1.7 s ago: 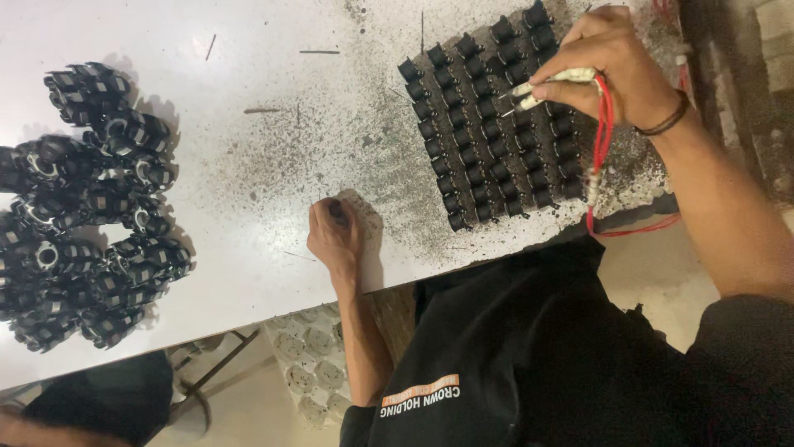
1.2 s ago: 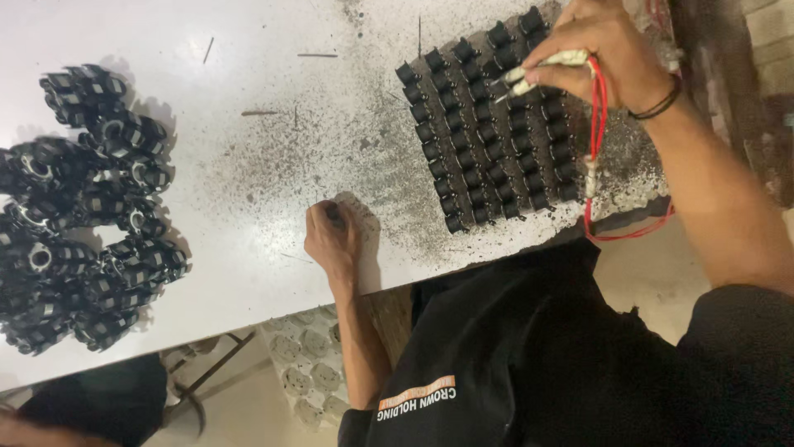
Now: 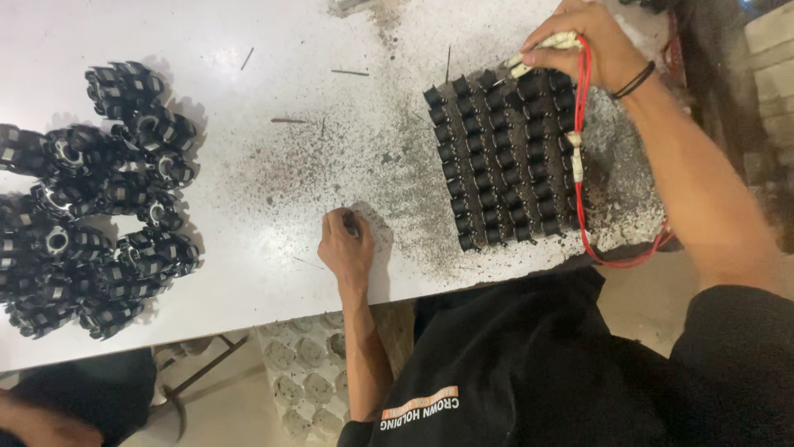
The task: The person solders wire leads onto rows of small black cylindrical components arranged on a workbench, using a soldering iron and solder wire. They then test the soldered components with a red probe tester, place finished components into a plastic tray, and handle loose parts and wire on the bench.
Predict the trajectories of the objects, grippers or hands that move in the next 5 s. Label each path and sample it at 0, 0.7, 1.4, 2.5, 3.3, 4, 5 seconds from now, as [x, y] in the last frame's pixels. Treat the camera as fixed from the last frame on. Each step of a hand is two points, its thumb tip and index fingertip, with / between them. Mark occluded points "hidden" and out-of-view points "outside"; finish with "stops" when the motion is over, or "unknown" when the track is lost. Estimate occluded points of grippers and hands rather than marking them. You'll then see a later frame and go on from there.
white two-pin test probe with red leads: [541, 52] [512, 71] [511, 106] [515, 154] [530, 188] [546, 227] [544, 279]
left hand: [357, 215]/[350, 215] [350, 213]/[342, 213] [351, 214]/[343, 213] [351, 218]/[343, 218] [354, 225]/[345, 224] [358, 226]/[348, 225] [359, 240]/[351, 240]
right hand: [529, 64]/[531, 52] [505, 81]/[507, 73] [498, 118]/[501, 107] [505, 164]/[506, 153] [521, 199]/[522, 186] [537, 236]/[536, 229] [528, 285]/[527, 278]

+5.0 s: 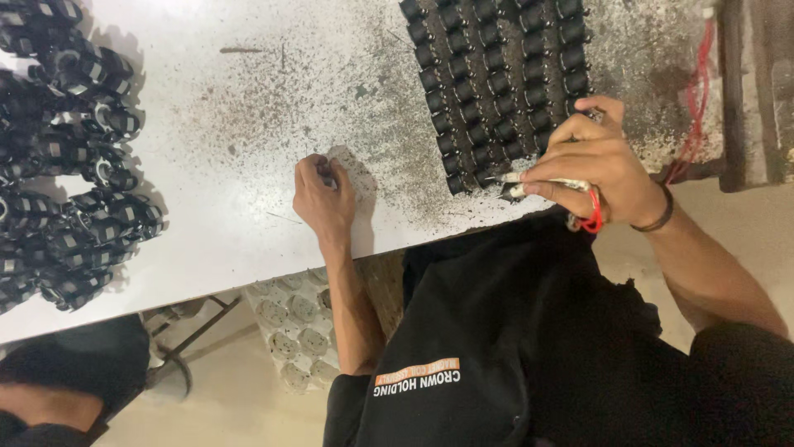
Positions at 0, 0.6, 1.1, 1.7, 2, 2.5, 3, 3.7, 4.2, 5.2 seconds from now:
white two-pin test probe with red leads: [546, 184] [500, 155] [499, 137] [466, 100] [471, 74] [463, 49] [452, 15] outside outside hidden
left hand: [334, 162]/[325, 162] [329, 165]/[318, 165] [326, 165]/[314, 163] [314, 157]/[302, 156] [314, 160]/[303, 159] [314, 162]/[303, 159] [310, 155]/[300, 155] [311, 148]/[301, 147] [293, 144]/[284, 130] [332, 171]/[331, 140]
right hand: [527, 192]/[526, 185] [492, 170]/[492, 158] [483, 155]/[483, 142] [452, 117]/[454, 104] [460, 92]/[461, 74] [452, 71]/[457, 52] [441, 34]/[445, 17] [435, 2]/outside outside outside

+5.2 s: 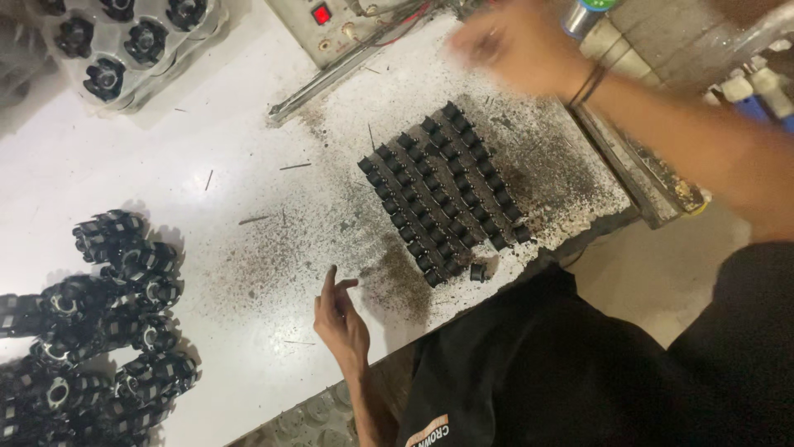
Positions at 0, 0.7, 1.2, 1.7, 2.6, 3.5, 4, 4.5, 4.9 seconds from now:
thin length of solder wire: hidden [308, 299] [315, 320] [306, 259] [306, 259] [306, 259] hidden hidden hidden
clear plastic tray with round cups: [316, 422] [316, 422] [316, 422] [316, 422] [316, 422] outside [278, 370] [297, 240] [305, 249]
left hand: [340, 290]/[334, 266] [301, 365]/[319, 342] [261, 378]/[268, 349] [280, 345]/[267, 349] [270, 364]/[260, 365] outside outside [314, 372]/[301, 370] [298, 402]/[280, 408]
right hand: [446, 75]/[443, 74] [292, 236]/[296, 234] [257, 321]/[220, 302] [229, 338]/[200, 317] [232, 354]/[200, 334] outside unknown

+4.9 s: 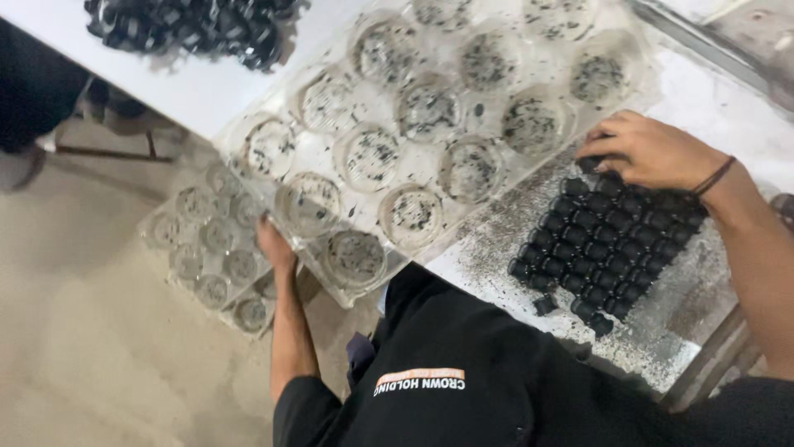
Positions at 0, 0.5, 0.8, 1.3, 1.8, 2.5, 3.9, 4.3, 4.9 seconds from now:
bunch of small black cylindrical components: [593, 161] [599, 76] stops
bunch of small black cylindrical components: hidden hidden [559, 211] [549, 134] stops
bunch of small black cylindrical components: hidden hidden [557, 275] [531, 256] [494, 191] stops
bunch of small black cylindrical components: hidden hidden hidden [618, 211] [638, 91] [583, 34] stops
bunch of small black cylindrical components: hidden hidden hidden hidden hidden [580, 225] [498, 80] stops
left hand: [292, 209]/[277, 196] [479, 276]/[490, 240] [524, 308]/[562, 274] [521, 273]/[532, 224] [521, 272]/[528, 224] [537, 333]/[575, 296] [560, 307]/[566, 283] [552, 312]/[560, 279] [538, 325]/[557, 296]
right hand: [601, 173]/[578, 156] [584, 194]/[551, 186] [556, 213]/[541, 200] [616, 212]/[588, 205] [600, 109]/[593, 91] [576, 235]/[557, 220] outside [583, 272]/[553, 243] [577, 294]/[562, 261]

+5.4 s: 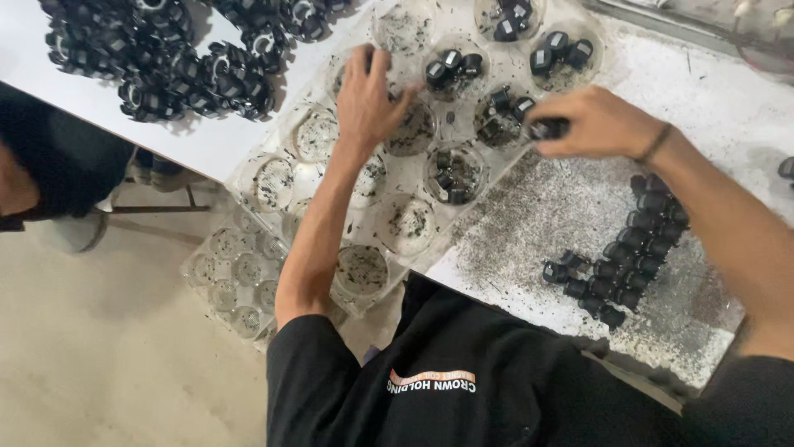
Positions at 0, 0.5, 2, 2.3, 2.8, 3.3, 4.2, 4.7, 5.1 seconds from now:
bunch of small black cylindrical components: [547, 128] [489, 7] [405, 128] stops
bunch of small black cylindrical components: [362, 65] [355, 63] [362, 98] stops
bunch of small black cylindrical components: hidden hidden [573, 198] [401, 189] [371, 183] stops
bunch of small black cylindrical components: hidden hidden [701, 198] [701, 198] [696, 203] [426, 223] [417, 222] stops
bunch of small black cylindrical components: hidden hidden [594, 282] [601, 282] [613, 283] [560, 277] [312, 156] stops
bunch of small black cylindrical components: hidden hidden hidden hidden hidden hidden [458, 214] [330, 240] [330, 240]
bunch of small black cylindrical components: hidden hidden hidden hidden hidden hidden hidden [582, 293] [600, 326]
left hand: [427, 79]/[391, 62] [396, 85]/[359, 63] [566, 326]/[598, 282] [604, 320]/[622, 291] [602, 307]/[612, 293] [561, 295]/[565, 283] [305, 179]/[293, 171] [291, 181]/[277, 166] [568, 334]/[619, 292]
right hand: [533, 143]/[524, 134] [505, 25]/[477, 33] [572, 215]/[551, 200] [431, 198]/[406, 198] [695, 209]/[680, 195] [476, 216]/[448, 223] [479, 227]/[458, 214] [545, 240]/[529, 205] [584, 334]/[628, 294]

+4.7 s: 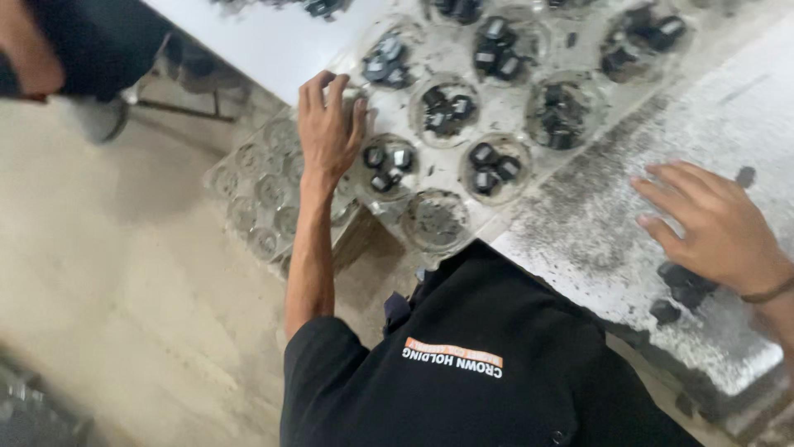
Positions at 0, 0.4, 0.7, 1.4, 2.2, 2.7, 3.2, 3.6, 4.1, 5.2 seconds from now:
clear plastic tray with round cups: [506, 52] [506, 52] [506, 52] [506, 52] [502, 27] outside outside outside outside outside
bunch of small black cylindrical components: [641, 43] [641, 43] [641, 43] [641, 43] [638, 10] outside outside outside hidden hidden
bunch of small black cylindrical components: [558, 115] [558, 115] [558, 115] [558, 115] [554, 91] outside outside outside hidden hidden
bunch of small black cylindrical components: [496, 50] [496, 50] [496, 50] [496, 50] [493, 29] outside outside outside hidden hidden
bunch of small black cylindrical components: [459, 6] [459, 6] [459, 6] [459, 6] outside outside outside hidden hidden hidden
bunch of small black cylindrical components: [447, 109] [447, 109] [447, 109] [447, 109] [445, 88] outside outside outside hidden hidden
bunch of small black cylindrical components: [493, 168] [493, 168] [493, 168] [493, 168] [488, 153] [578, 88] outside outside hidden hidden
bunch of small black cylindrical components: [386, 62] [386, 62] [386, 62] [386, 62] [382, 44] outside outside outside hidden hidden
bunch of small black cylindrical components: [387, 166] [387, 166] [387, 166] [387, 166] [381, 146] [399, 84] outside outside outside hidden
bunch of small black cylindrical components: [676, 292] [676, 329] [695, 322] [439, 219] [431, 210] [492, 191] outside outside hidden hidden
bunch of small black cylindrical components: hidden [692, 307] [712, 293] [364, 110] [336, 106] [327, 16] outside outside outside hidden
small black cylindrical component: hidden outside outside outside outside outside outside outside outside [697, 112]
left hand: [361, 97]/[347, 74] [629, 328]/[712, 298] [669, 302]/[705, 290] [357, 105]/[345, 87] [359, 174]/[358, 145] [360, 127]/[356, 68] outside outside outside outside
right hand: [644, 224]/[638, 180] [643, 331]/[712, 301] [662, 315]/[711, 289] [454, 233]/[457, 220] outside unknown

